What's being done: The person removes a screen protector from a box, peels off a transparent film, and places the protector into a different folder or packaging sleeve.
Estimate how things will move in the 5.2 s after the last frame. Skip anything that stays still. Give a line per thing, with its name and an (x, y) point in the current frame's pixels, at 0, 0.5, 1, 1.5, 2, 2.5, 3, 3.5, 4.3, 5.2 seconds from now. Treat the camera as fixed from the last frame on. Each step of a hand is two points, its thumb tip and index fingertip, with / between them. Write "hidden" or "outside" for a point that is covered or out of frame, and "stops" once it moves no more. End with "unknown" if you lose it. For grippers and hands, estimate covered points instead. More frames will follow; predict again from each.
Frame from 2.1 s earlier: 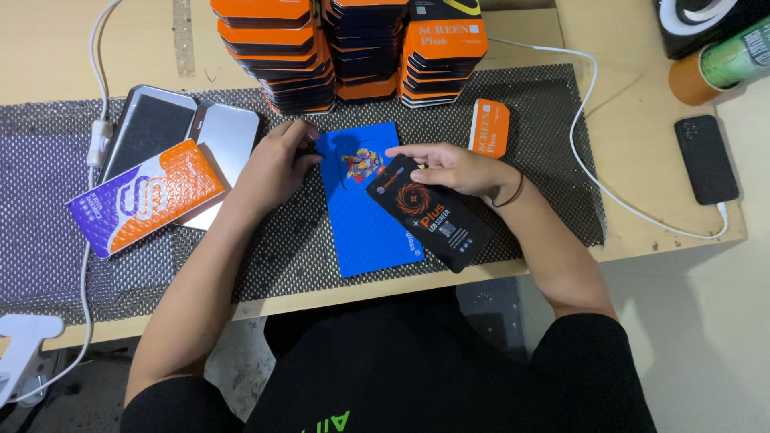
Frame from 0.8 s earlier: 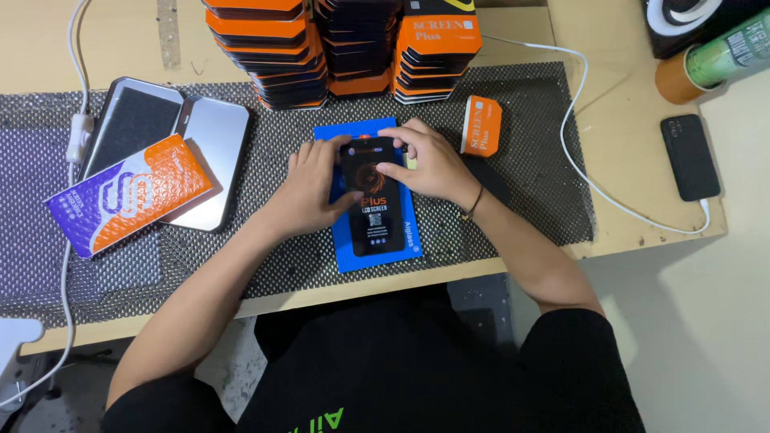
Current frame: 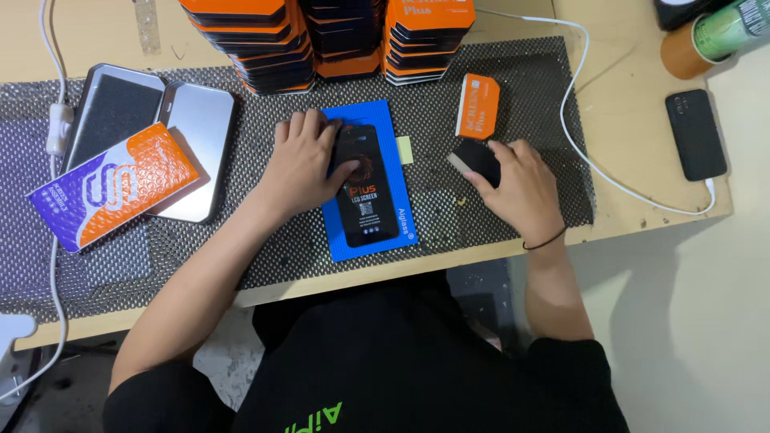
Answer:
black squeegee with pale felt edge: (475, 162) (438, 208) (396, 237) (394, 238) (387, 240) (386, 240) (374, 233) (366, 227) (342, 222) (330, 196)
left hand: (351, 166)/(337, 125) (359, 149)/(341, 128) (356, 138)/(345, 133) (352, 139)/(347, 133) (358, 131)/(347, 125) (359, 123)/(345, 122) (357, 123)/(345, 121) (357, 123)/(346, 123) (354, 123)/(346, 125) (351, 132)/(346, 127)
right hand: (469, 176)/(493, 146) (437, 200)/(430, 196) (412, 229)/(387, 241) (417, 222)/(389, 243) (413, 225)/(387, 242) (403, 230)/(392, 239) (391, 226)/(380, 233) (389, 225)/(372, 231) (370, 217)/(350, 221) (370, 188)/(351, 194)

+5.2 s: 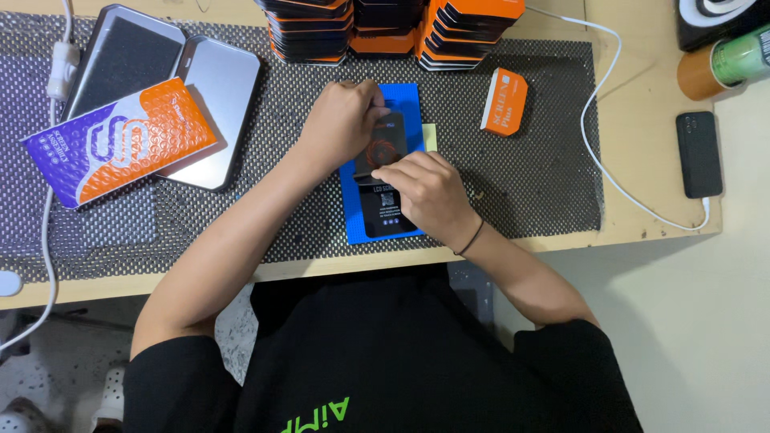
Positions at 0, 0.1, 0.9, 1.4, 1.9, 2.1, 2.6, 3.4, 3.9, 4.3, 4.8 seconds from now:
black Plus LCD screen protector: (380, 166) (379, 166) (382, 175) (383, 176) (384, 176) (384, 176) (396, 161) (420, 107) (469, 63) (481, 55) (471, 68)
black squeegee with pale felt edge: (378, 174) (375, 172) (368, 133) (378, 125) (473, 120) (474, 118) (533, 127) stops
orange and purple bubble sleeve: (120, 142) (120, 142) (120, 142) (120, 142) (120, 142) (120, 142) (120, 142) (140, 128) (331, 120) (350, 124) (341, 120)
left hand: (379, 112)/(375, 107) (379, 110)/(376, 103) (368, 124)/(369, 89) (355, 108)/(367, 89) (370, 128)/(362, 108) (372, 156)/(353, 116) (387, 131)/(383, 98) (203, 173)/(131, 83) (375, 157)/(336, 86) (403, 153)/(358, 77) (395, 143)/(345, 70)
right hand: (398, 172)/(378, 176) (397, 169)/(376, 172) (394, 136)/(370, 134) (393, 124)/(370, 122) (459, 116)/(443, 97) (451, 122)/(442, 104) (405, 126)/(392, 107) (458, 79)/(466, 41) (512, 59)/(538, 27) (535, 62)/(569, 32) (530, 80)/(564, 48)

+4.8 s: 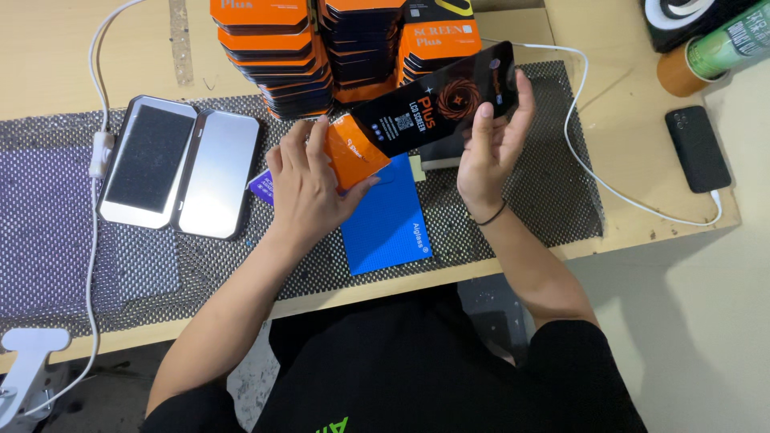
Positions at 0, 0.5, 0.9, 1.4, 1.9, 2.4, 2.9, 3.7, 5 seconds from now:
black Plus LCD screen protector: (436, 103) (444, 111) (415, 124) (410, 126) (371, 132) hidden hidden hidden hidden
orange and purple bubble sleeve: (327, 164) (324, 164) (323, 166) (330, 167) (322, 163) (355, 155) (373, 166) (454, 130) (420, 161)
hinged metal case with black and yellow lid: (179, 167) (179, 167) (179, 167) (179, 167) (179, 167) (179, 167) (186, 169) (325, 189) (391, 198)
left hand: (379, 177)/(324, 122) (379, 181)/(329, 120) (375, 179)/(333, 117) (383, 183)/(338, 118) (377, 170)/(327, 115) (287, 128)/(253, 94) (151, 121)/(118, 135) (252, 154)/(243, 103) (322, 174)/(322, 141)
right hand: (489, 107)/(516, 75) (492, 113)/(525, 78) (464, 125)/(493, 92) (452, 131)/(479, 101) (383, 175)/(386, 130) (410, 146)/(410, 119) (424, 132)/(417, 108) (503, 97)/(498, 70) (434, 110)/(427, 97)

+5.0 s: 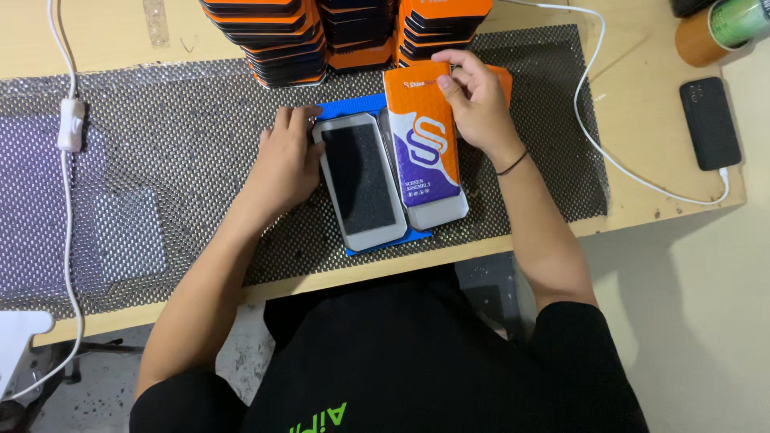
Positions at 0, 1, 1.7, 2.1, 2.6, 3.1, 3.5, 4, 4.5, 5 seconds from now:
orange and purple bubble sleeve: (422, 133) (377, 161) (377, 166) (377, 168) (376, 169) (376, 171) hidden hidden hidden hidden
hinged metal case with black and yellow lid: (390, 174) (342, 177) (346, 181) (346, 181) (346, 181) (341, 179) (382, 166) stops
left hand: (315, 147)/(315, 110) (310, 156)/(291, 119) (376, 218)/(354, 134) (376, 225)/(353, 135) (370, 231)/(366, 138) (298, 126)/(270, 103) (370, 176)/(361, 123) (389, 213)/(379, 140) (404, 224)/(379, 142) (387, 189)/(349, 116)
right hand: (438, 77)/(431, 61) (386, 125)/(383, 88) (387, 139)/(375, 110) (387, 164)/(379, 119) (399, 222)/(376, 128) (378, 187)/(367, 125) (401, 124)/(380, 98) (381, 134)/(366, 98) (382, 136)/(370, 95) (410, 113)/(411, 96)

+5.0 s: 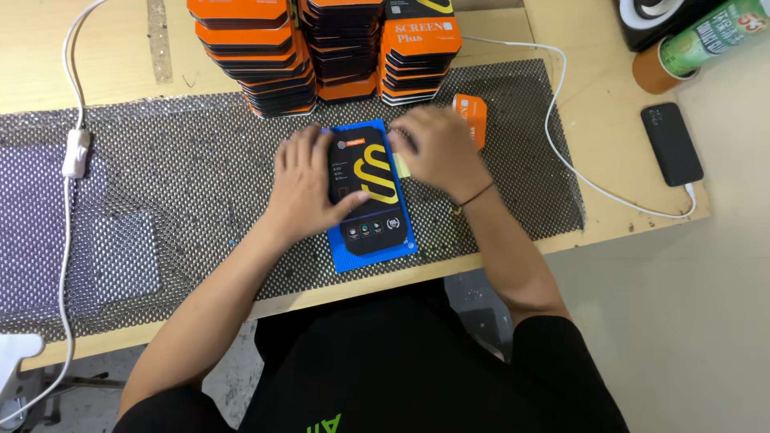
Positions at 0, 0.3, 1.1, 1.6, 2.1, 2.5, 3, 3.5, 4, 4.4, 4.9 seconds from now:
hinged metal case with black and yellow lid: (367, 190) (362, 191) (310, 156) (304, 134) (308, 129) (315, 132) (314, 131) (338, 146) (328, 140) (337, 163) (260, 208)
orange SCREEN Plus end sleeve: (472, 118) (465, 113) (506, 75) (393, 171) (412, 145) (411, 139) (419, 133) (390, 151) (386, 149) (376, 167) (301, 197)
left hand: (374, 207)/(338, 142) (363, 194)/(322, 134) (278, 136)/(247, 109) (271, 131)/(228, 127) (261, 135)/(231, 116) (261, 142)/(231, 125) (259, 144)/(229, 126) (290, 153)/(256, 127) (278, 148)/(249, 119) (325, 173)/(294, 109) (272, 246)/(272, 156)
right hand: (395, 139)/(395, 123) (452, 120)/(474, 90) (542, 58)/(539, 51) (389, 176)/(384, 134) (402, 195)/(400, 113) (399, 187)/(403, 98) (406, 183)/(411, 93) (376, 197)/(382, 111) (371, 195)/(383, 110) (363, 211)/(370, 130) (359, 223)/(337, 155)

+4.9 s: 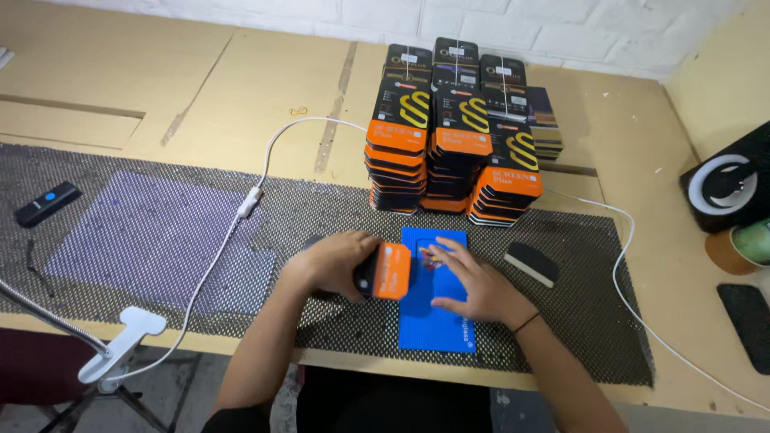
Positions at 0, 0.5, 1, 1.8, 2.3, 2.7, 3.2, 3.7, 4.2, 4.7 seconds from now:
hinged metal case with black and yellow lid: (359, 269) (307, 188) (308, 156) (307, 154) (313, 155) stops
orange SCREEN Plus end sleeve: (391, 271) (344, 189) (341, 159) stops
black and orange SCREEN Plus box: (513, 156) (513, 156) (513, 156) (513, 156) (513, 156) (513, 156) (513, 156) (529, 165) (508, 191) (434, 242)
left hand: (355, 303)/(378, 236) (324, 215)/(338, 185) (323, 175)/(310, 160) (324, 171)/(311, 158) (450, 304)/(459, 269) (447, 293)/(457, 266) (437, 284)/(450, 260) (437, 283)/(452, 256) (429, 265)/(442, 230) (430, 260)/(439, 237)
right hand: (431, 305)/(429, 247) (433, 295)/(426, 262) (432, 298)/(426, 269) (429, 296)/(427, 270) (430, 298)/(426, 273) (432, 295)/(431, 277) (520, 205)/(552, 178) (520, 210)/(542, 193) (514, 247)/(537, 231) (454, 276)/(463, 241)

